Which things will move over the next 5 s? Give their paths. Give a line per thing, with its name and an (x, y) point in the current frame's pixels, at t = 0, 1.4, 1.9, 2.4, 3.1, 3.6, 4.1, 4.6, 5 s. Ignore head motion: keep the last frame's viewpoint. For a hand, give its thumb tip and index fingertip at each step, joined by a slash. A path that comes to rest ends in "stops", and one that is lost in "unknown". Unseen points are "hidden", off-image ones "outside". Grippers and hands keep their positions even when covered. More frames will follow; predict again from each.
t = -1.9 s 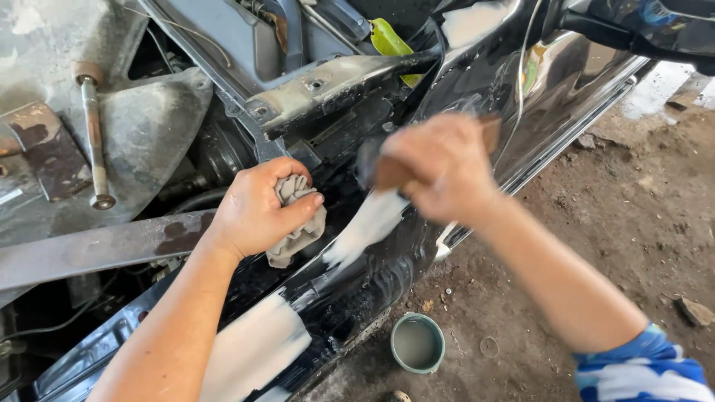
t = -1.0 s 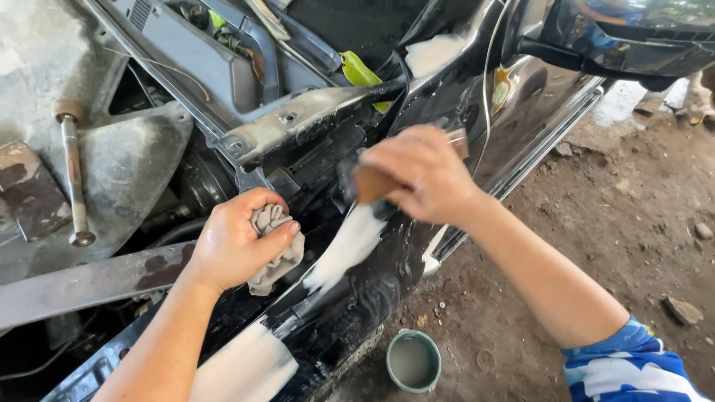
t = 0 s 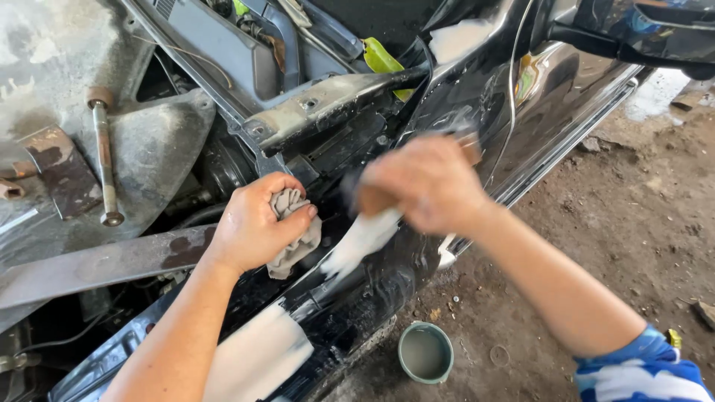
wooden sanding block with grey sandpaper: (404, 179) (378, 251) (415, 220) (358, 236) (370, 220) (416, 173) (394, 192) (356, 305) (417, 353)
grey cloth rag: (294, 230) (292, 223) (290, 224) (302, 212) (291, 218) (295, 214) (291, 213) (280, 229) (346, 292)
left hand: (311, 212)/(301, 197) (311, 203)/(297, 192) (308, 199)/(294, 188) (322, 189)/(305, 173) (313, 191)/(298, 176) (315, 191)/(301, 180) (311, 191)/(297, 182) (296, 209)/(284, 193) (339, 296)/(346, 284)
right hand: (394, 207)/(358, 199) (375, 280)/(357, 234) (391, 246)/(399, 204) (366, 249)/(398, 211) (362, 241)/(392, 201) (407, 190)/(411, 144) (375, 200)/(343, 188) (337, 338)/(311, 308) (409, 373)/(425, 329)

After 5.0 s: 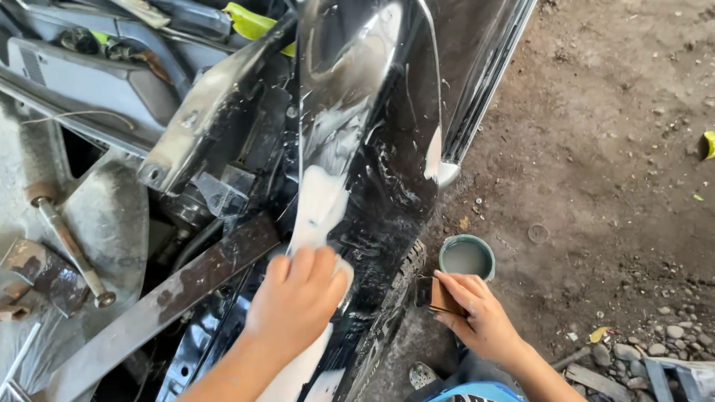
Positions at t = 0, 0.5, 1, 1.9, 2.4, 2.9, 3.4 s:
wooden sanding block with grey sandpaper: (439, 294) (465, 278) (319, 261) (349, 192) (323, 249) (454, 243) (495, 297)
grey cloth rag: (335, 279) (379, 111) (269, 365) (251, 370) (263, 351) (354, 132) (337, 265)
left hand: (330, 286)/(332, 272) (380, 115)/(386, 98) (265, 381)/(276, 345) (260, 386)/(266, 351) (272, 370)/(280, 329) (360, 113)/(360, 81) (327, 265)/(323, 268)
right hand: (438, 314)/(438, 269) (461, 297)/(471, 256) (324, 265)/(298, 250) (349, 187)/(344, 184) (334, 249)/(324, 247) (450, 249)/(466, 226) (490, 284)/(505, 262)

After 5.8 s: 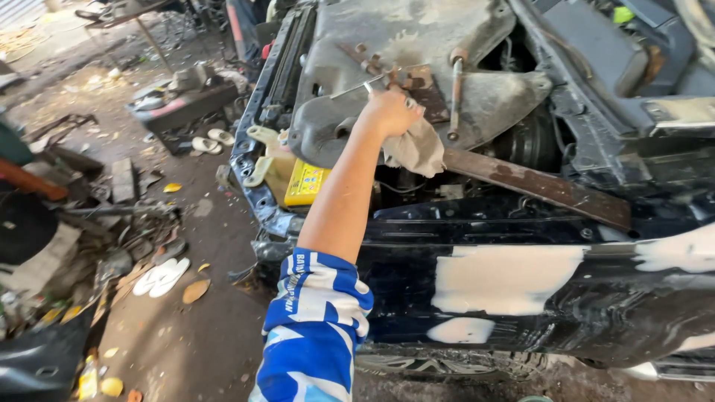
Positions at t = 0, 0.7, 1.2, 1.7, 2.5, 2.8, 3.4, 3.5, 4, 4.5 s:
grey cloth rag: (416, 145) outside outside outside outside outside outside outside outside outside
left hand: (421, 110)/(400, 106) outside outside outside outside outside outside outside outside outside

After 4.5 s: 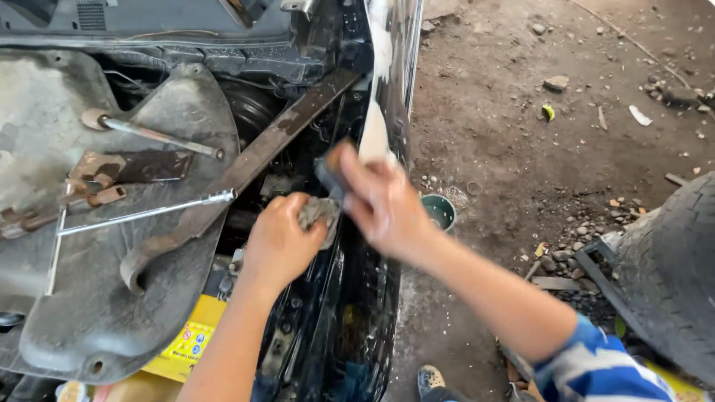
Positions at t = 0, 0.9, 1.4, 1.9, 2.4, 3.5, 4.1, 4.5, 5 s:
wooden sanding block with grey sandpaper: (340, 175) (323, 154) (368, 101) (365, 103) (346, 164) (378, 72) (380, 172) (484, 272) (474, 298)
grey cloth rag: (320, 217) (316, 209) (320, 209) (323, 208) (320, 206) (319, 205) (334, 201) (219, 154) (228, 142)
left hand: (321, 217)/(308, 198) (319, 216)/(304, 195) (324, 220)/(311, 200) (325, 214)/(312, 194) (322, 214)/(310, 193) (321, 216)/(310, 194) (333, 210)/(318, 186) (209, 133)/(187, 106) (208, 115)/(189, 87)
right hand: (356, 187)/(348, 141) (338, 171)/(333, 122) (367, 115)/(371, 75) (367, 120)/(377, 71) (359, 189)/(357, 138) (373, 90)/(389, 41) (381, 183)/(387, 131) (496, 251)/(508, 225) (486, 272)/(488, 252)

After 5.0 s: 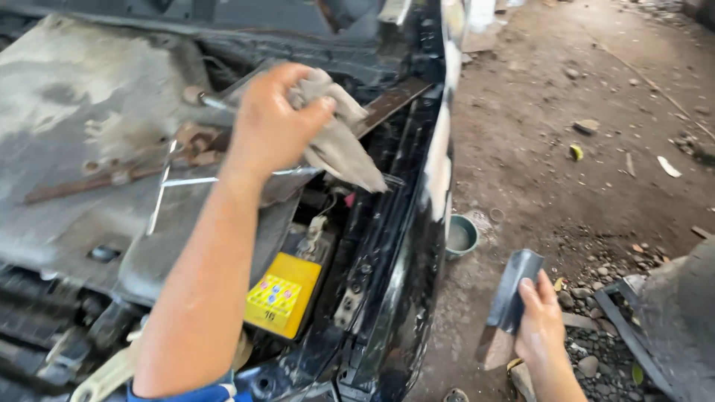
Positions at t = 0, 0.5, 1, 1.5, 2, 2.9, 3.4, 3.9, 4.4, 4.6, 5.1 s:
wooden sanding block with grey sandpaper: (509, 307) (532, 321) (512, 317) (506, 240) (478, 162) (450, 132) (452, 136) (445, 125) (441, 129) (436, 219) (444, 223)
grey cloth rag: (333, 128) (436, 159) (451, 64) (431, 38) stops
left hand: (328, 103)/(313, 80) (444, 163)/(440, 146) (472, 71)/(461, 33) (498, 130)/(478, 116) (497, 186)/(483, 136) (465, 139)/(462, 107) (465, 140)/(461, 105) (457, 122)/(455, 92) (445, 129)/(454, 92) (439, 216)/(444, 179) (451, 225)/(452, 185)
right hand: (525, 282)/(526, 265) (546, 305)/(553, 292) (512, 320)/(515, 305) (515, 234)/(526, 209) (514, 157)/(482, 145) (448, 77)/(453, 79) (449, 70)/(455, 72) (441, 79)/(445, 81) (436, 74)/(442, 77) stops

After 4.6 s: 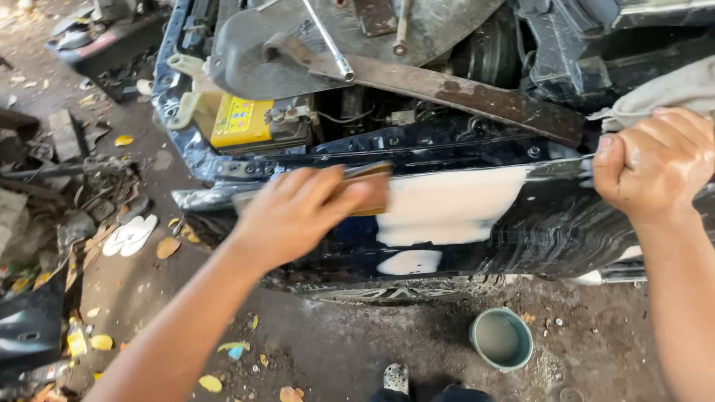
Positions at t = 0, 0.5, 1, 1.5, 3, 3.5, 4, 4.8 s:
wooden sanding block with grey sandpaper: (315, 198) (321, 213) (349, 209) (378, 207) (418, 198) (434, 185) (460, 184) (395, 202)
left hand: (339, 211)/(368, 188) (340, 231)/(375, 205) (357, 227)/(400, 194) (391, 221)/(442, 191) (440, 209)/(484, 182) (445, 191)/(502, 162) (476, 193)/(536, 171) (421, 222)/(470, 194)

